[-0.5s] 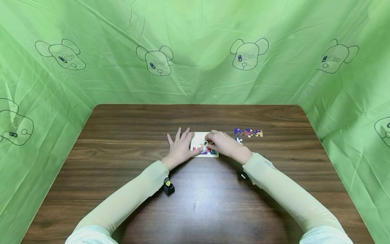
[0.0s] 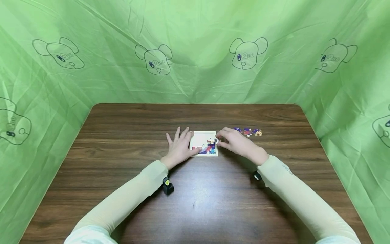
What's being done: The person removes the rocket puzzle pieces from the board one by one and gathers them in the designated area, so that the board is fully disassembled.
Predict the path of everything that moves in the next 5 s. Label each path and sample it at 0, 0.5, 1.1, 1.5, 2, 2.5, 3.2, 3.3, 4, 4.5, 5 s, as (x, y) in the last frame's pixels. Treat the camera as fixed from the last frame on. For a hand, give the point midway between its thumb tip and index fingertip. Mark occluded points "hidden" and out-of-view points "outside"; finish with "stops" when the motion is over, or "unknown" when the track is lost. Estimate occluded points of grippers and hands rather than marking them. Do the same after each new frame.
white puzzle piece with dark ring: (214, 141) (227, 140) (243, 141) (247, 142) stops
right hand: (216, 141) (230, 142) (248, 143) (252, 144) (252, 142) (252, 142) (249, 142) (245, 143) (217, 145) (210, 146) (210, 146)

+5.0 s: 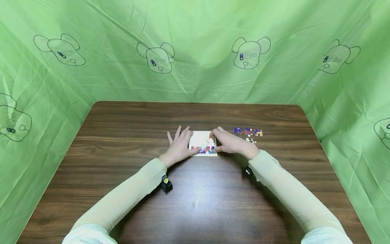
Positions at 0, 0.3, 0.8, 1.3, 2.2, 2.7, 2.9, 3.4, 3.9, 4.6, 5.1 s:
purple and red puzzle piece: (210, 143) (210, 143) (208, 143) (214, 144) (215, 145) (224, 144) (232, 144) (255, 143) (261, 142) stops
right hand: (211, 145) (210, 144) (209, 143) (214, 144) (215, 145) (225, 145) (235, 144) (257, 143) (264, 143) stops

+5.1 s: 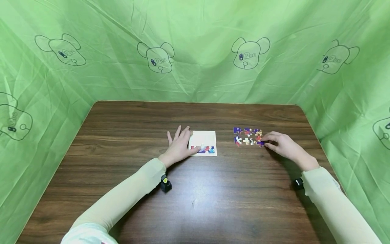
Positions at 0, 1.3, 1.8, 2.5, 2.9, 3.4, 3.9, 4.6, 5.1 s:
right hand: (264, 143) (237, 142) (220, 146) (208, 151) (204, 153) (197, 153) stops

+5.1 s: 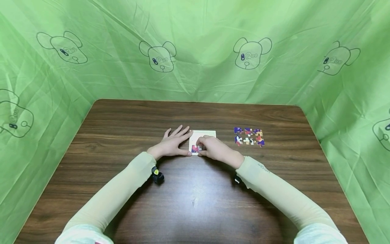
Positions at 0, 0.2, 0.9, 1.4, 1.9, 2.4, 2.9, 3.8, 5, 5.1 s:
pink corner puzzle piece: (195, 148) (196, 148) (196, 149) (205, 148) (218, 146) (233, 146) (240, 147) stops
right hand: (196, 151) (196, 151) (197, 152) (205, 150) (219, 148) (234, 148) (242, 151) stops

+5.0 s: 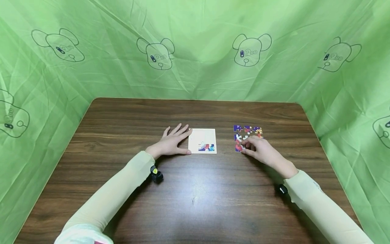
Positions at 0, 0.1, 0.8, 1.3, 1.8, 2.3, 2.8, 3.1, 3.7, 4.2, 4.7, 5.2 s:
white and purple edge puzzle piece: (202, 147) (202, 147) (202, 147) (202, 147) (202, 147) (201, 146) (202, 145) (201, 145) (202, 145) (202, 145) (202, 144) (212, 144)
right hand: (242, 148) (241, 148) (224, 146) (208, 144) (202, 146) (200, 147) (201, 148) (201, 148) (201, 147) (201, 147) (201, 146) (212, 147)

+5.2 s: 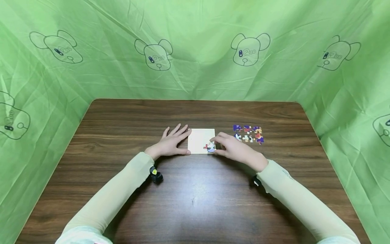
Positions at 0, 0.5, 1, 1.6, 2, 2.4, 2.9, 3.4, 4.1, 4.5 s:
white and purple edge puzzle piece: (211, 146) (229, 147) (243, 147) (250, 149) (250, 148) (250, 148) (250, 148) (250, 148) hidden hidden
right hand: (212, 148) (230, 148) (245, 148) (253, 150) (253, 150) (253, 149) (254, 149) (253, 148) (235, 149) (220, 149)

